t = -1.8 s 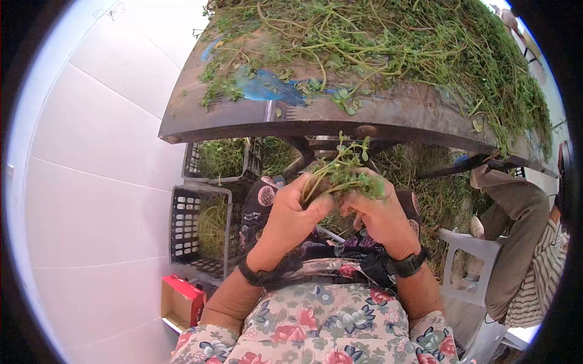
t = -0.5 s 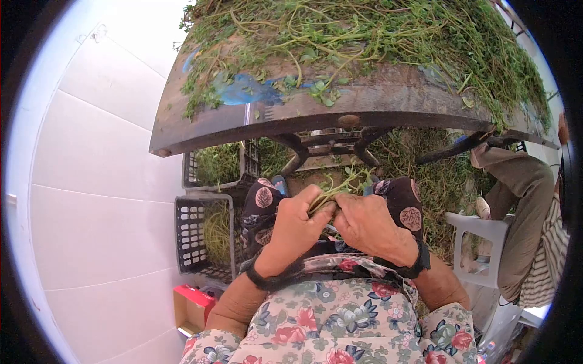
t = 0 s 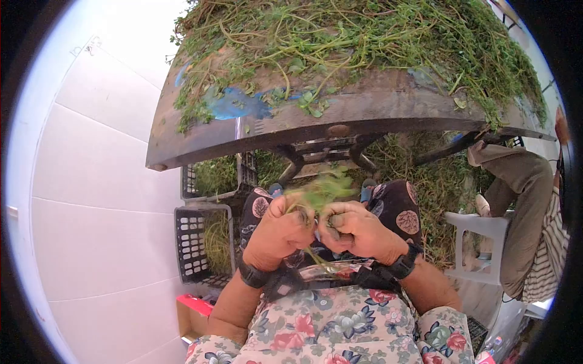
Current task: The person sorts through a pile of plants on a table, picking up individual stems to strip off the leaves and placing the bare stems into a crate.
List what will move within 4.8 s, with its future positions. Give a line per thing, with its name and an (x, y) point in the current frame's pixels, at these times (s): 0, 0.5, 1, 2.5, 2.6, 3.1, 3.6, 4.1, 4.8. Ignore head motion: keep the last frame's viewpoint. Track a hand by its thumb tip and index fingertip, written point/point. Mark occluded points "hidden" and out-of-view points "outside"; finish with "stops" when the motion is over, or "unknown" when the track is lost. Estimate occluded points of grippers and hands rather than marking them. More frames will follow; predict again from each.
leafy plant sprig: (317, 206) (331, 188) (334, 192) (334, 199) (337, 200) (337, 205) (337, 200) (277, 210) hidden
handful of stripped leaves: hidden hidden hidden hidden hidden hidden (371, 177) (386, 193) (359, 204)
left hand: (303, 211)/(309, 206) (331, 201)/(333, 209) (336, 202)/(329, 220) (328, 209)/(320, 212) (330, 212)/(322, 213) (335, 213)/(324, 213) (330, 204)/(324, 214) (255, 171)/(266, 173) (183, 220)/(183, 216)
right hand: (324, 224)/(325, 238) (335, 198)/(329, 171) (339, 196)/(335, 188) (378, 182)/(375, 176) (389, 178)/(383, 168) (350, 206)/(348, 198) (373, 174)/(368, 175) (389, 174)/(383, 176) (356, 184)/(350, 187)

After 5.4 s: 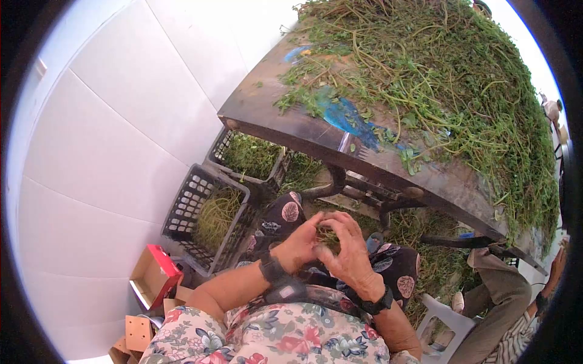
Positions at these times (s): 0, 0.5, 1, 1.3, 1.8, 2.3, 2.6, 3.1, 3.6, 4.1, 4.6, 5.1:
thin green stem: hidden hidden hidden (413, 104) (506, 86) (514, 109) (448, 240) (360, 199) (336, 186) (370, 195) (345, 192) (344, 210)
left hand: (328, 236)/(336, 219) (239, 154)/(249, 154) (321, 223)/(327, 228) (326, 226)/(332, 229) (366, 212)/(369, 214) (379, 212)/(382, 217) (375, 187)/(382, 192) (357, 194)/(362, 197) (316, 154)/(332, 160) (381, 191)/(383, 203) (320, 142)/(336, 154) (341, 175)/(348, 184)
right hand: (322, 245)/(329, 223) (371, 234)/(373, 218) (414, 118)/(409, 100) (419, 111)/(417, 98) (543, 116)/(541, 108) (550, 164)/(548, 146) (491, 189)/(477, 178) (383, 212)/(376, 189) (376, 232)/(369, 229) (411, 212)/(402, 214) (450, 212)/(442, 211) (444, 135)/(454, 133)

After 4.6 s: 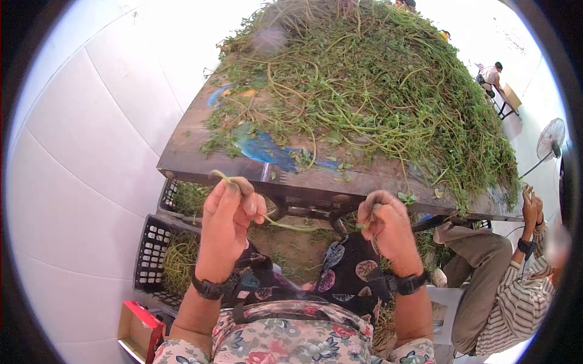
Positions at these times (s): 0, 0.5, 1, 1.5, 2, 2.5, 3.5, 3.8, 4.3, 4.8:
thin green stem: (264, 217) (274, 231) (275, 236) (259, 227) (262, 209) (271, 191) (295, 212) (290, 205) (194, 183) (231, 202)
long thick branched stem: (351, 127) (352, 126) (405, 68) (426, 60) (306, 169) (313, 186) (316, 189) (301, 177) (240, 111) (255, 150)
left hand: (233, 181)/(250, 188) (263, 203)/(272, 209) (263, 206)/(272, 212) (263, 206)/(272, 210) (269, 182)/(276, 170) (299, 194)/(300, 181) (322, 215)/(317, 202) (308, 208)/(314, 198) (214, 199)/(223, 190) (240, 197)/(256, 197)
right hand: (377, 207)/(368, 208) (361, 139)/(371, 135) (438, 80)/(432, 80) (453, 116)/(441, 109) (361, 228)/(358, 221) (351, 245)/(348, 235) (323, 218)/(314, 201) (356, 184)/(348, 168) (430, 133)/(424, 129) (434, 154)/(435, 159)

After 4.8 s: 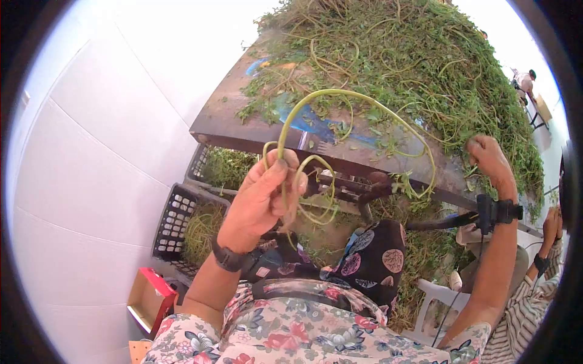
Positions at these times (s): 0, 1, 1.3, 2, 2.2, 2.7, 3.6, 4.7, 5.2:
thin green stem: (267, 164) (310, 201) (326, 214) (321, 208) (324, 211) (324, 210) (327, 243) (319, 236) (324, 236)
long thick branched stem: (296, 114) (326, 169) (343, 177) (366, 195) (365, 200) (338, 262) (347, 251) (374, 219) (374, 220)
left hand: (277, 159)/(293, 160) (332, 208)/(335, 213) (344, 229)/(340, 236) (334, 220)/(340, 222) (335, 220)/(336, 227) (326, 217)/(325, 223) (329, 247)/(339, 235) (322, 241)/(328, 241) (335, 243)/(341, 242)
right hand: (469, 145)/(470, 151) (362, 200)/(359, 190) (368, 184)/(363, 184) (385, 191)/(378, 182) (385, 196)/(379, 187) (322, 247)/(319, 237) (352, 252)/(354, 262) (458, 184)/(445, 186) (444, 190)/(431, 191)

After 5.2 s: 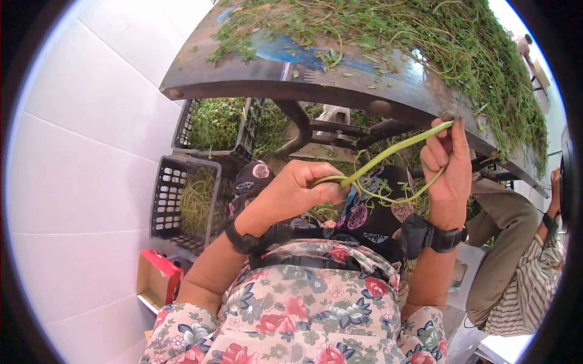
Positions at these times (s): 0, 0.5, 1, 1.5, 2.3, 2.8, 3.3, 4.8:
thin green stem: (322, 180) (303, 133) (308, 143) (325, 145) (309, 141) (301, 139) hidden (292, 130)
long thick branched stem: (383, 157) (346, 189) (339, 168) (342, 186) (342, 161) (317, 171) (308, 163) (284, 172)
left hand: (337, 188)/(344, 187) (306, 140)/(310, 145) (322, 152)/(329, 155) (324, 146)/(334, 157) (353, 175)/(351, 164) (301, 143)/(311, 146) (291, 140)/(300, 144) (285, 134)/(294, 144)
right hand: (460, 121)/(445, 122) (350, 233)/(356, 215) (330, 180)/(335, 170) (345, 166)/(342, 167) (351, 137)/(345, 136) (374, 177)/(369, 174) (325, 197)/(326, 189) (336, 187)/(334, 181)

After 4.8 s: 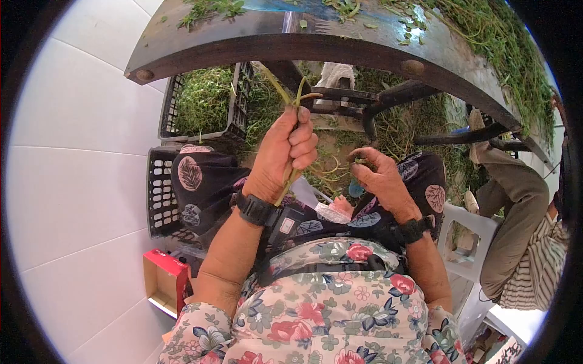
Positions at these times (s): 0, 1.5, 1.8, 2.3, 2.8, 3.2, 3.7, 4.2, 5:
thin green stem: (299, 100) (308, 105) (311, 106) (293, 99) (298, 103) (274, 98) (273, 98) (276, 98) (150, 125)
long thick branched stem: (293, 155) (300, 158) (301, 160) (287, 161) (291, 163) (278, 154) (279, 152) (282, 153) (170, 170)
small clump of stripped leaves: (361, 164) (381, 162) (376, 180) (345, 193) (343, 184) (346, 191) (388, 163) (412, 157) hidden
left hand: (289, 106)/(303, 118) (298, 110)/(313, 124) (301, 112)/(315, 125) (284, 105)/(297, 114) (288, 108)/(301, 117) (269, 102)/(280, 107) (268, 102)/(279, 107) (269, 103)/(282, 108) (148, 132)/(154, 133)
right hand: (354, 167)/(351, 159) (385, 161)/(381, 155) (369, 170)/(360, 165) (340, 203)/(335, 196) (332, 196)/(329, 182) (341, 194)/(338, 188) (394, 152)/(388, 153) (417, 149)/(408, 144) (519, 136)/(520, 122)

